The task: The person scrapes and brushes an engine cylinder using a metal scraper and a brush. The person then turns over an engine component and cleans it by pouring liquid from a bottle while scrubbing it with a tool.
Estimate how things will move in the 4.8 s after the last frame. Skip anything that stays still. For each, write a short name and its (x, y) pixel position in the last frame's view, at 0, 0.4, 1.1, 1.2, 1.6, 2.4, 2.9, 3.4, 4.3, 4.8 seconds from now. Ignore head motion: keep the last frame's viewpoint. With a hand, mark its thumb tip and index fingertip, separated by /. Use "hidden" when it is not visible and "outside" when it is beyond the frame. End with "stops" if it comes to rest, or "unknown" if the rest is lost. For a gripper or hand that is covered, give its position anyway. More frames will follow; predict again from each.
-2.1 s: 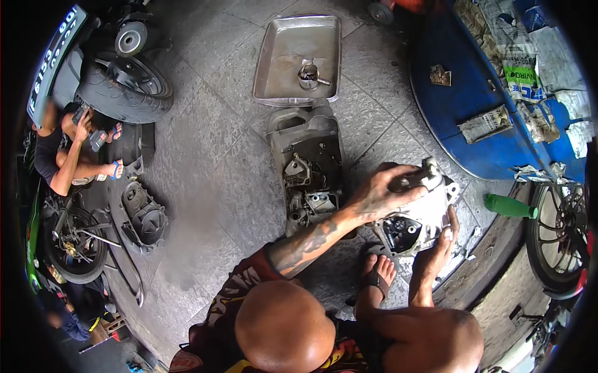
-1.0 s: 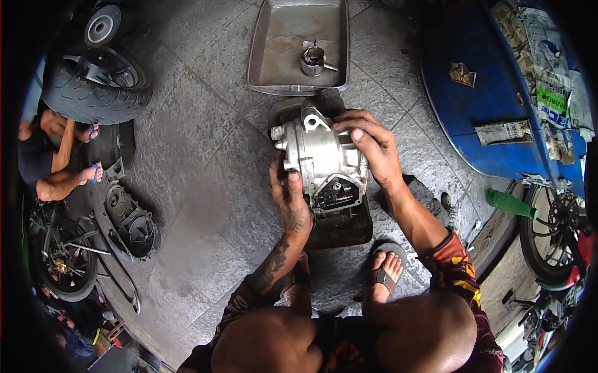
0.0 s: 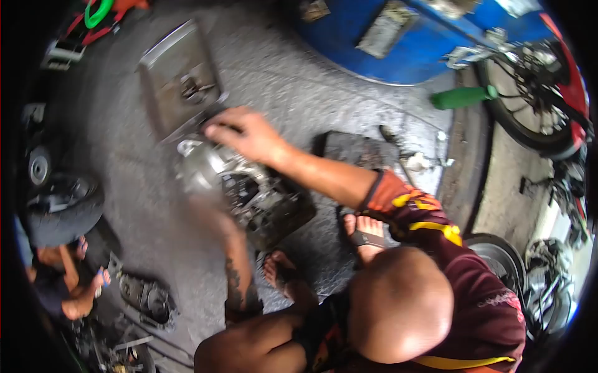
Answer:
silver engine cylinder head: (220, 175) (218, 163) stops
green plastic bottle: (462, 97) (462, 97) (462, 97) (462, 97) (462, 97) (462, 97) (453, 100) (279, 177) (167, 193) (136, 227)
thin dark-handled cleaning tool: hidden hidden (391, 194) (392, 194) (411, 195) hidden hidden hidden hidden hidden
left hand: (191, 196)/(193, 189) (182, 181)/(182, 177) (185, 190)/(170, 179) (187, 197)/(171, 181) (193, 193)/(166, 182) (199, 209)/(178, 189) (209, 212)/(171, 192) (208, 199)/(191, 174) (247, 224)/(225, 202) (201, 240)/(185, 184)
right hand: (209, 134)/(213, 127) (260, 146)/(255, 119) (394, 198)/(399, 188) (396, 197)/(401, 188) (413, 201)/(419, 196) (444, 104)/(460, 101) (442, 122)/(459, 105) (347, 187)/(320, 135) (182, 231)/(169, 168) (179, 248)/(148, 176)

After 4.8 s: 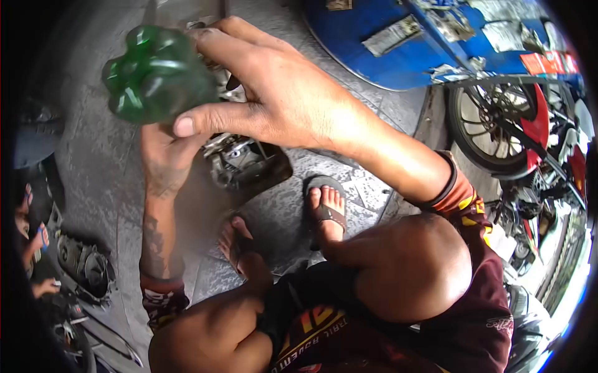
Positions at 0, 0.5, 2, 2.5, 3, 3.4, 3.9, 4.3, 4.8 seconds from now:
green plastic bottle: (161, 76) (150, 74) (109, 88) (112, 94) (139, 133) (137, 144) (141, 142) stops
thin dark-handled cleaning tool: hidden (364, 191) (240, 112) (252, 112) (248, 98) (231, 111) (236, 96) (220, 107) (227, 98)
left hand: (205, 145)/(200, 86) (178, 98)/(163, 69) (138, 88)/(130, 74) (133, 97)/(131, 73) (107, 149)/(123, 122) (104, 168)/(124, 136) (109, 163)/(128, 134) (112, 161)/(130, 135) (115, 160)/(136, 132)
right hand: (197, 125)/(203, 37) (359, 194)/(369, 185) (241, 120)/(241, 110) (242, 120)/(244, 110) (246, 97)/(256, 97) (228, 118)/(228, 111) (236, 97)/(245, 101) (215, 107)/(219, 111) (226, 94)/(234, 92)

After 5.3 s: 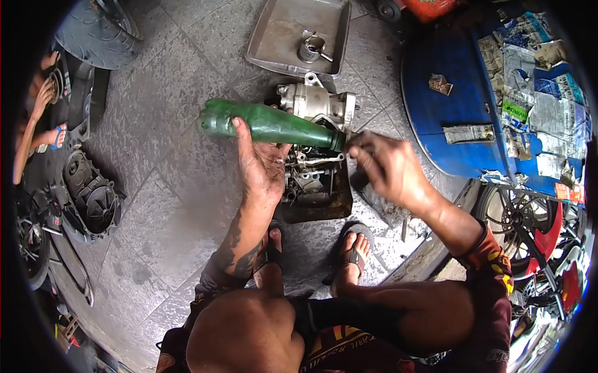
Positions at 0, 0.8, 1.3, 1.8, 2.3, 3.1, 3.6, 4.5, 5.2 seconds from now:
thin dark-handled cleaning tool: (353, 149) (358, 139) (349, 154) (343, 162) (344, 155) (356, 149) (363, 147) (347, 148) (356, 158)
right hand: (355, 152)/(356, 145) (360, 141)/(359, 135) (345, 155)/(345, 151) (346, 159)/(340, 156) (347, 154)/(344, 156) (359, 148)/(355, 148) (357, 149)/(351, 150) (352, 150)/(344, 152) (361, 160)/(351, 155)

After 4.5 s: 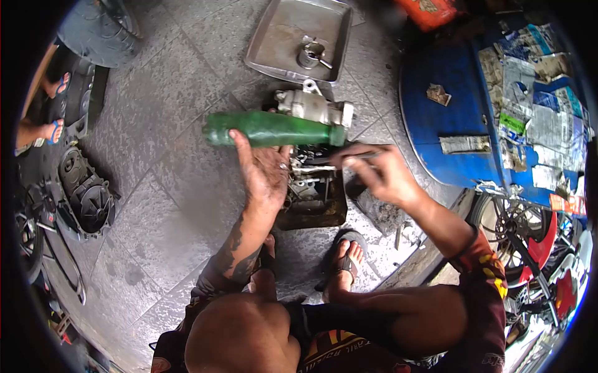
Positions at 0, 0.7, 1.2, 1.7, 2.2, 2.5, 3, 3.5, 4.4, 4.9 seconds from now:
thin dark-handled cleaning tool: (344, 158) (352, 168) (355, 162) (340, 155) (344, 149) (337, 164) (337, 168) (337, 150) (350, 150) (347, 154)
right hand: (349, 161)/(341, 162) (357, 170)/(348, 165) (357, 164)/(355, 157) (342, 160)/(340, 153) (349, 152)/(351, 146) (338, 164)/(344, 157) (344, 169)/(339, 161) (341, 154)/(338, 146) (353, 148)/(355, 149) (348, 155)/(345, 152)

